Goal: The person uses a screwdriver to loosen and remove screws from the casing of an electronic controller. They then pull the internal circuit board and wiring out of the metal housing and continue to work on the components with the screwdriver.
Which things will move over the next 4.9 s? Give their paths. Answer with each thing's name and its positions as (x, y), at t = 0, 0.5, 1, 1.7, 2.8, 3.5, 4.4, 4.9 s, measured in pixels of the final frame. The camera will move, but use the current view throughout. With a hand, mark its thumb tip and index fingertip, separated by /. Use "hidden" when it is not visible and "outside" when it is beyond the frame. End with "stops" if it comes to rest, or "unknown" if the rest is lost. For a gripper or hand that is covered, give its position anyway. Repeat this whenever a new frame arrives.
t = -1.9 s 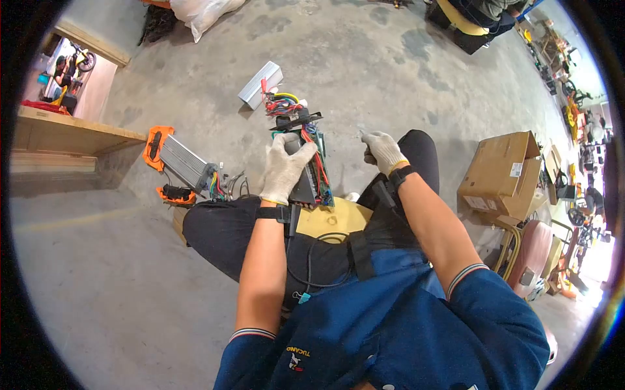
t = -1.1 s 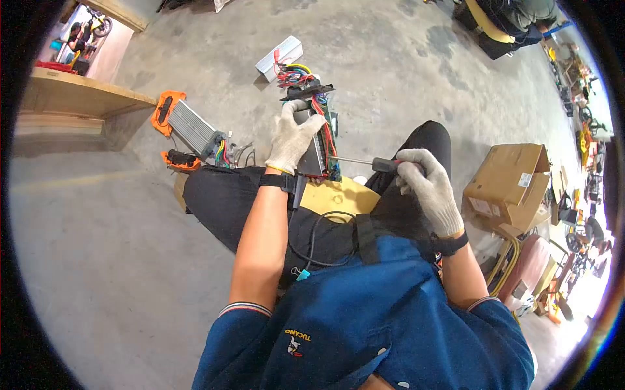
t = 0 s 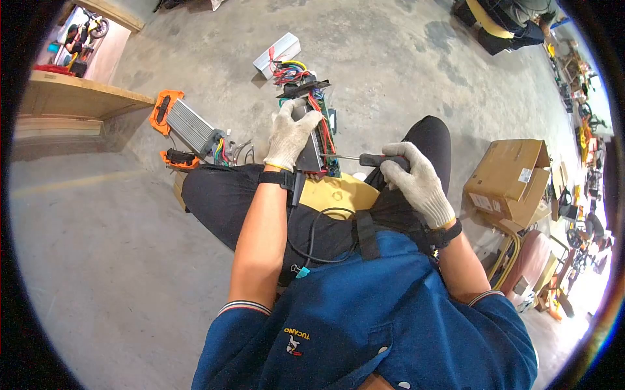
right hand: (386, 165)/(386, 151) (384, 156)/(387, 150) (389, 149)/(388, 139) (388, 156)/(388, 146) (388, 156)/(386, 145) (389, 156)/(386, 147) (390, 151)/(389, 140) (391, 146)/(390, 138)

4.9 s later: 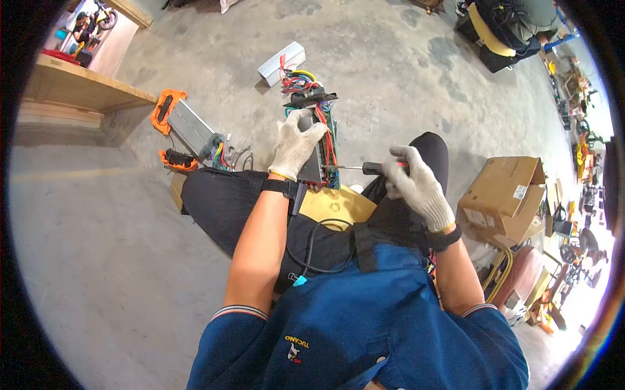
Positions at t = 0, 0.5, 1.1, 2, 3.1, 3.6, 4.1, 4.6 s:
red and black screwdriver: (369, 168) (368, 169) (367, 171) (368, 170) (370, 170) (371, 170) (387, 154) (343, 159)
right hand: (393, 161)/(392, 153) (392, 175)/(389, 164) (391, 166)/(386, 165) (393, 179)/(391, 163) (394, 172)/(392, 160) (394, 180)/(391, 166) (416, 161)/(407, 153) (338, 172)/(343, 157)

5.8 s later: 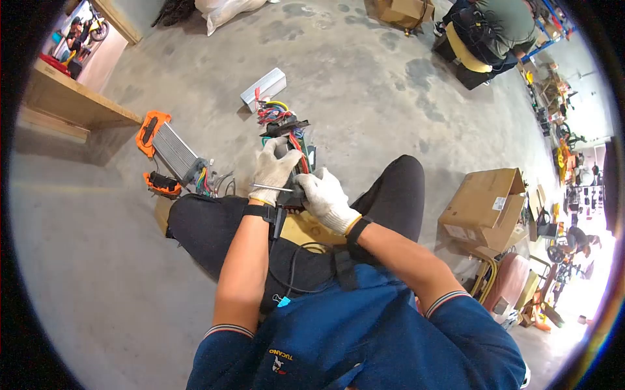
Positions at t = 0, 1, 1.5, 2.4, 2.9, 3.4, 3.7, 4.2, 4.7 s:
red and black screwdriver: (296, 192) (370, 154) (383, 157) (344, 200) (343, 199) (342, 200) (341, 197) stops
right hand: (304, 193)/(295, 181) (351, 160)/(355, 164) (372, 163)/(373, 167) (361, 208)/(361, 195) (360, 205)/(362, 192) (360, 198)/(363, 195) (358, 196)/(361, 184) (360, 199)/(360, 186) (359, 194)/(361, 180)

